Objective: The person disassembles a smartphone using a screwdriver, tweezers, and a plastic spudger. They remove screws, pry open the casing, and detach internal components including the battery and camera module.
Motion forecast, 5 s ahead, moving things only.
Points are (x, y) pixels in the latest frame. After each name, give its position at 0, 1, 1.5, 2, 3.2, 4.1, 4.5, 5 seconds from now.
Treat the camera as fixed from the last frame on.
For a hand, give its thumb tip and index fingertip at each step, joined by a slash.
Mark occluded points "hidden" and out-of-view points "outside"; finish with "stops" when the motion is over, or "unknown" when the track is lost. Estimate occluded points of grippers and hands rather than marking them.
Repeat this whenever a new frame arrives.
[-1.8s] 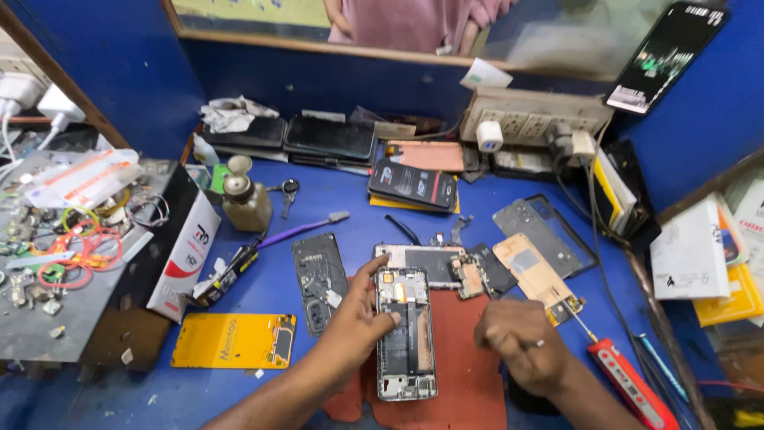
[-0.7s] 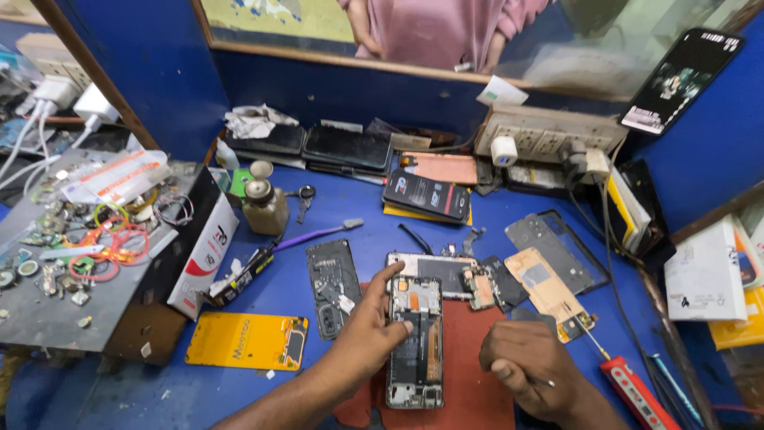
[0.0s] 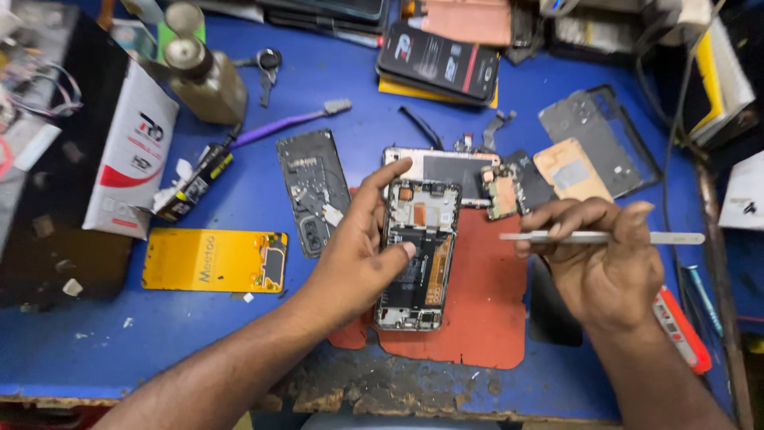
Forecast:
metal tweezers: (603, 238) (582, 231) (581, 231) (582, 232) (604, 229) (593, 231) (589, 230) (587, 229)
right hand: (647, 209)/(561, 237) (540, 237)/(540, 236) (539, 237)/(539, 235) (539, 237)/(539, 237) (573, 242)/(571, 234) (556, 242)/(559, 237) stops

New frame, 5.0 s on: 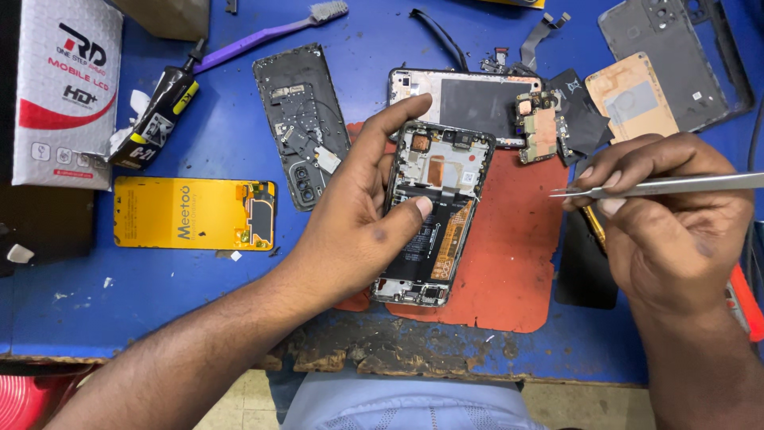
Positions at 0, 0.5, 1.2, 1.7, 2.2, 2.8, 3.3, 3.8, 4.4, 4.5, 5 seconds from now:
opened phone chassis with battery: (431, 214) (432, 211) (432, 205) (431, 193) (417, 172) (416, 170) (440, 166) (441, 165) (417, 146) (425, 156) (426, 151)
metal tweezers: (671, 185) (664, 186) (649, 187) (646, 183) (524, 201) (506, 195) hidden hidden (509, 213) stops
orange battery pull tab: (451, 241) (454, 238) (455, 232) (459, 217) (454, 191) (454, 190) (485, 181) (481, 171) (465, 159) (473, 170) (472, 169)
left hand: (423, 210)/(424, 101) (423, 206)/(421, 95) (419, 209)/(421, 91) (410, 207)/(404, 75) (400, 184)/(367, 61) (400, 183)/(367, 61) (436, 196)/(442, 151) (441, 196)/(459, 167) (424, 186)/(436, 140) (427, 208)/(449, 148) (443, 218)/(472, 161)
right hand: (615, 197)/(625, 192) (611, 195)/(621, 190) (612, 196)/(618, 188) (591, 214)/(587, 184) (560, 224)/(541, 198) (528, 213)/(531, 194) (512, 219)/(504, 170) (469, 241)/(480, 204) (475, 264)/(458, 253) (472, 273)/(459, 271) (514, 216)/(515, 204)

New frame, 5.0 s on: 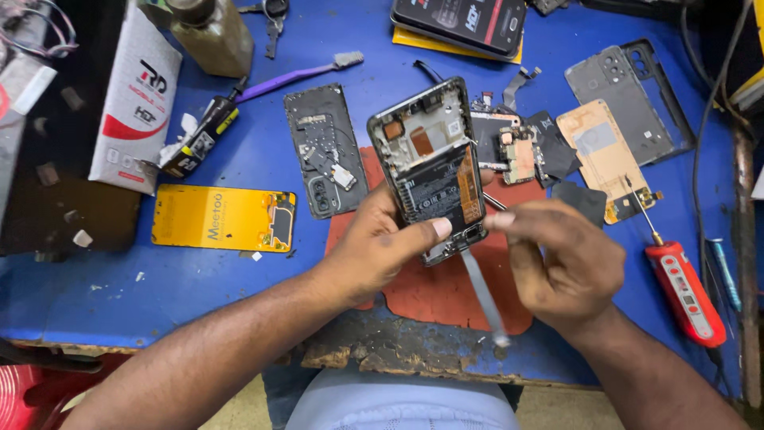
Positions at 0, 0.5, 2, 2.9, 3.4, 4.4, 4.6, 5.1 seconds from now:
opened phone chassis with battery: (432, 171) (445, 185) (442, 185) (428, 194) (432, 197) (431, 209) (427, 210) (437, 218)
orange battery pull tab: (469, 185) (480, 192) (477, 189) (465, 192) (471, 199) (466, 201) (469, 202) (471, 217)
left hand: (446, 224)/(469, 180) (467, 239)/(475, 196) (466, 240)/(473, 210) (461, 236)/(475, 189) (467, 242)/(460, 154) (453, 246)/(463, 193) (455, 250)/(468, 217) (460, 256)/(479, 211)
right hand: (506, 226)/(505, 211) (486, 209)/(523, 172) (484, 218)/(512, 189) (495, 214)/(505, 212) (469, 225)/(491, 183) (491, 216)/(504, 212) (499, 215)/(506, 219) (469, 241)/(486, 201)

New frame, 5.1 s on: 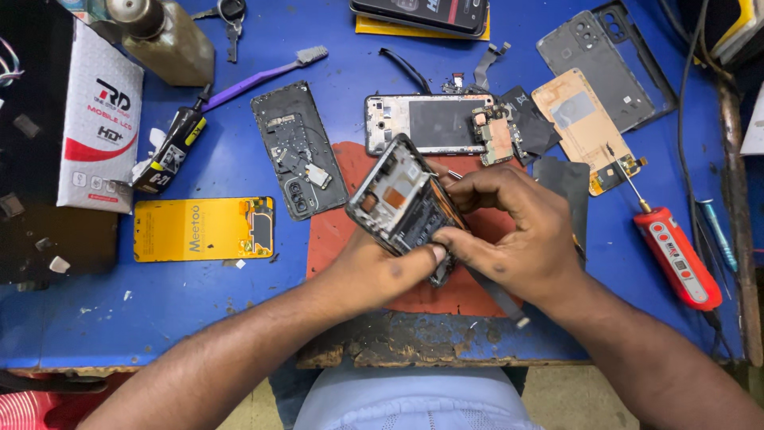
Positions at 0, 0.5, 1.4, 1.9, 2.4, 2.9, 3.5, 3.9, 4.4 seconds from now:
orange battery pull tab: (445, 207) (461, 219) (449, 200) (444, 198) (449, 195) (448, 193) (446, 196) (463, 197) (451, 200)
left hand: (438, 248)/(452, 201) (439, 264)/(452, 224) (439, 245)/(447, 201) (437, 243)/(440, 193) (434, 250)/(444, 196) (434, 244)/(438, 206) (437, 252)/(442, 218) (442, 254)/(456, 208) (437, 249)/(445, 197)
right hand: (445, 231)/(459, 190) (468, 204)/(470, 198) (452, 218)/(464, 178) (449, 221)/(465, 176) (454, 212)/(472, 179) (462, 211)/(477, 162) (457, 214)/(478, 162) (474, 210)/(493, 164) (454, 219)/(476, 161)

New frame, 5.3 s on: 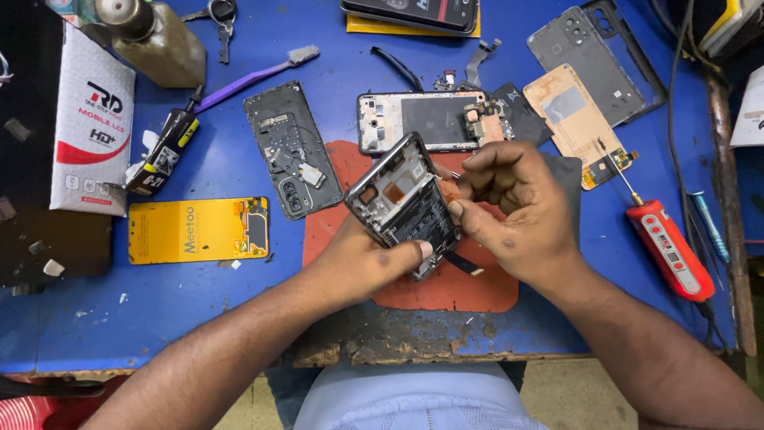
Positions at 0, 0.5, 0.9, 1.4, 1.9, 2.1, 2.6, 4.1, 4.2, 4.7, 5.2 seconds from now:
opened phone chassis with battery: (407, 207) (415, 212) (407, 217) (403, 224) (404, 233) (403, 231) (403, 234) (390, 215) stops
orange battery pull tab: (449, 192) (439, 219) hidden hidden hidden hidden hidden (429, 211) (431, 213) (434, 227) (434, 236)
left hand: (422, 248)/(437, 206) (418, 252)/(445, 182) (377, 195)/(448, 183) (387, 206)/(442, 200) (407, 222)/(445, 211) (403, 218)/(444, 215) (402, 224)/(443, 217) (395, 208)/(430, 184) (401, 210)/(432, 186) (394, 206)/(434, 205) (385, 195)/(433, 195)
right hand: (458, 209)/(473, 163) (428, 244)/(455, 212) (436, 225)/(458, 225) (428, 231)/(458, 242) (430, 240)/(463, 253) (430, 244)/(463, 254) (432, 250)/(463, 261) (422, 237)/(449, 237) (421, 242)/(451, 245) (427, 258)/(449, 260) (427, 259)/(455, 254)

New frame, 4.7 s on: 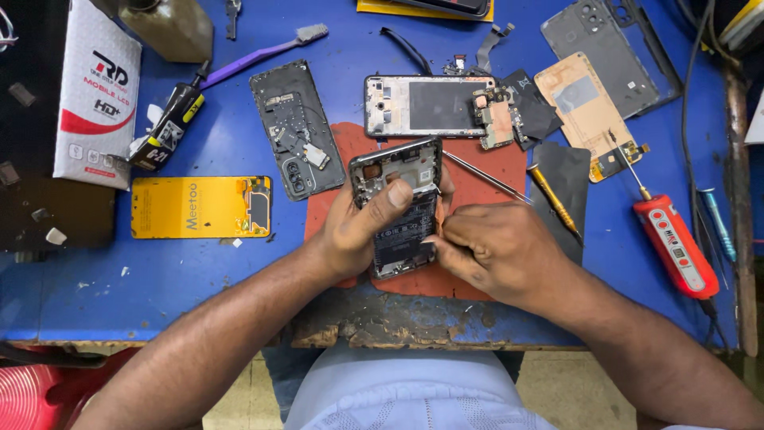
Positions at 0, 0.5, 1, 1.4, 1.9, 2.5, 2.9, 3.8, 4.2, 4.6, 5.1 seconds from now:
opened phone chassis with battery: (400, 207) (397, 203) (408, 206) (410, 209) (410, 220) (399, 210) (368, 183) (398, 209) (396, 213) (397, 215) (360, 183)
orange battery pull tab: (441, 215) (441, 224) (440, 209) hidden hidden hidden (461, 227) hidden hidden hidden hidden
left hand: (403, 190)/(443, 192) (394, 179)/(442, 182) (406, 196)/(453, 177) (414, 201)/(455, 177) (416, 208)/(450, 195) (389, 175)/(441, 176) (320, 133)/(418, 141) (411, 206)/(440, 179) (403, 213)/(442, 191) (387, 191)/(440, 187) (308, 144)/(401, 140)
right hand: (432, 246)/(455, 249) (432, 247)/(461, 243) (446, 221)/(471, 207) (435, 213)/(456, 209) (438, 224)/(464, 229) (448, 276)/(456, 278) (483, 257)/(475, 239) (431, 229)/(451, 225) (432, 241)/(457, 242) (442, 247)/(462, 245) (492, 217)/(476, 211)

